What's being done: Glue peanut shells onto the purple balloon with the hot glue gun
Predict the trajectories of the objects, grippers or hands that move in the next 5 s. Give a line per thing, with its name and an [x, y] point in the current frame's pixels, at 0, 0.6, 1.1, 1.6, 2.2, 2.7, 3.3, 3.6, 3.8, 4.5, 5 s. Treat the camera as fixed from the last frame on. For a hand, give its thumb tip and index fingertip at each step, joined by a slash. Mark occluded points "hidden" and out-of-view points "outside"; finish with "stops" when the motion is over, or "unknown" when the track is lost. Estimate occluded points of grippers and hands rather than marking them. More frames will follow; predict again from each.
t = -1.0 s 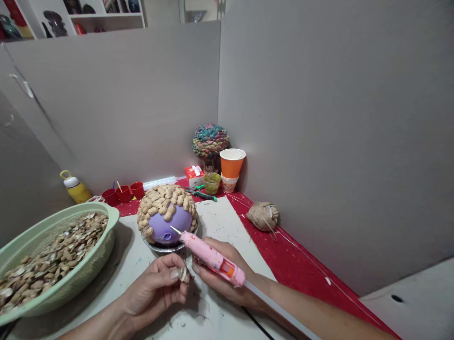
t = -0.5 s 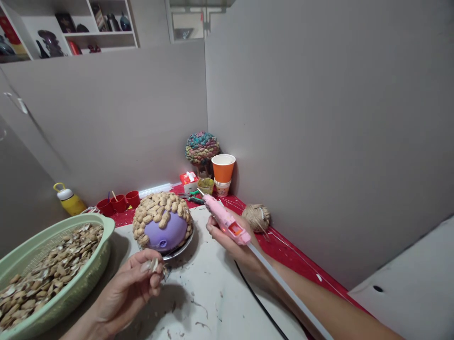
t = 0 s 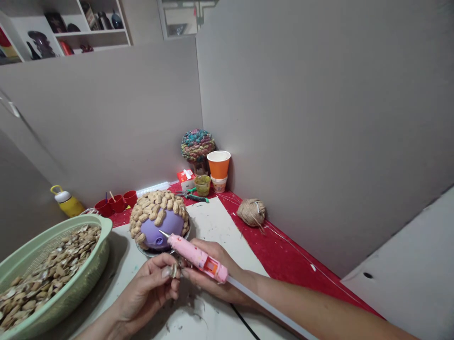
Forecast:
pink hot glue gun: [196, 257] [211, 219] [221, 199] [212, 237] [208, 264] stops
peanut shell: [175, 271] [155, 281] [105, 291] [151, 241] [156, 247] [157, 248] stops
left hand: [174, 270]/[176, 270] [155, 284]/[158, 286] [109, 290]/[112, 276] [148, 243]/[150, 239] [154, 251]/[152, 247] [155, 250]/[154, 246] [157, 250]/[156, 246] stops
right hand: [185, 276]/[190, 267] [203, 229]/[209, 230] [210, 208]/[217, 209] [196, 254]/[212, 252] [193, 280]/[210, 273] [190, 280]/[205, 275] [193, 280]/[206, 276] [193, 280]/[205, 277] [192, 279]/[206, 276] [191, 279]/[208, 276] [193, 275]/[209, 273]

